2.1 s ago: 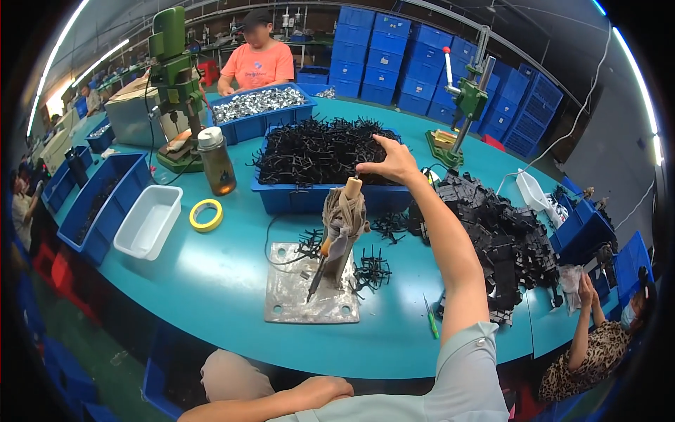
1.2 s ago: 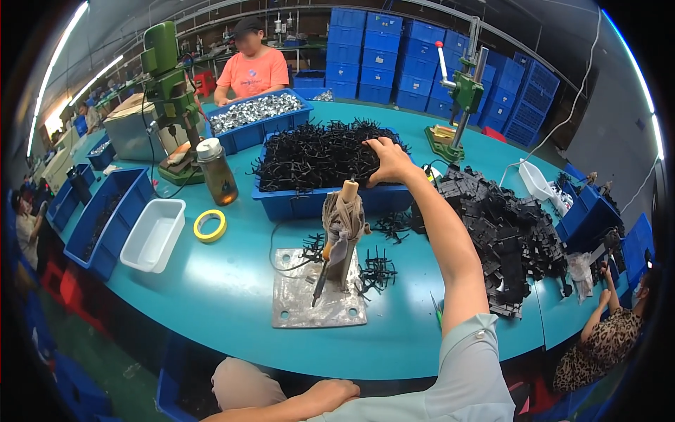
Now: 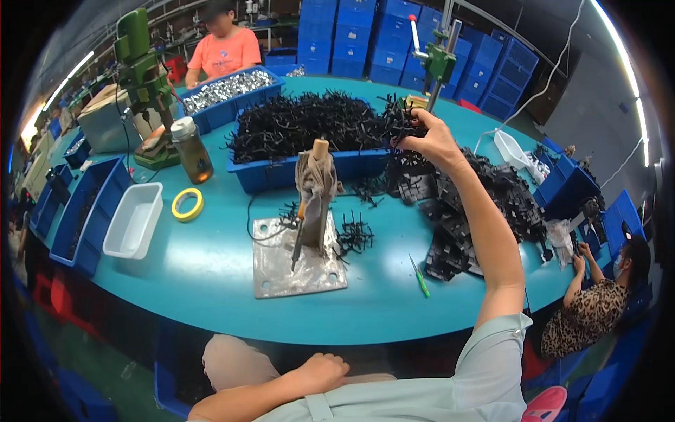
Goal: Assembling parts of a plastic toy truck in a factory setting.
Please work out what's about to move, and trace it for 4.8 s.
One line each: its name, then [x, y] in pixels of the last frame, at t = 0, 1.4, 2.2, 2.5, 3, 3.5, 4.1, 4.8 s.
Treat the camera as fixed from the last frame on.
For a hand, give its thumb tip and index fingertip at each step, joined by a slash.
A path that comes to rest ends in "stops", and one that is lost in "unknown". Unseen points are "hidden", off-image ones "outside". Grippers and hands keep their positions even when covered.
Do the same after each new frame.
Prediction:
bunch of small black plastic clips: [399, 120] [406, 211] [396, 216] [397, 226] [387, 227] [396, 216] [395, 228] [391, 231]
right hand: [398, 143]/[402, 121] [414, 191]/[414, 189] [400, 208]/[407, 187] [407, 202]/[406, 193] [388, 231]/[389, 213] [408, 189]/[405, 185] [414, 192]/[412, 197] [447, 198]/[445, 198]

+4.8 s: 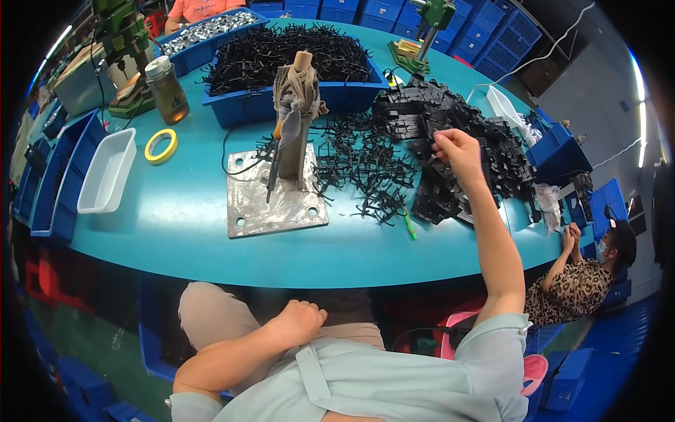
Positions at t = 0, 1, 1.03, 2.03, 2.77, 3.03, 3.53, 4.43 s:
bunch of small black plastic clips: [374, 167] [369, 166] [370, 166] [351, 173] [364, 184] stops
black plastic toy truck chassis: [483, 177] [483, 177] [483, 177] [483, 177] [483, 177] [474, 170] [475, 152] [373, 245]
left hand: [317, 331]/[314, 319] [315, 327]/[313, 318] [316, 328]/[314, 318] [319, 329]/[316, 316] [315, 329]/[312, 318] [315, 330]/[313, 318] [316, 331]/[314, 318] [328, 282]/[339, 275]
right hand: [437, 137]/[435, 137] [394, 169]/[392, 163] [396, 167]/[394, 161] [382, 183]/[379, 174] [454, 174]/[449, 166] [472, 159]/[464, 151] [501, 138]/[496, 127] [411, 198]/[410, 195]

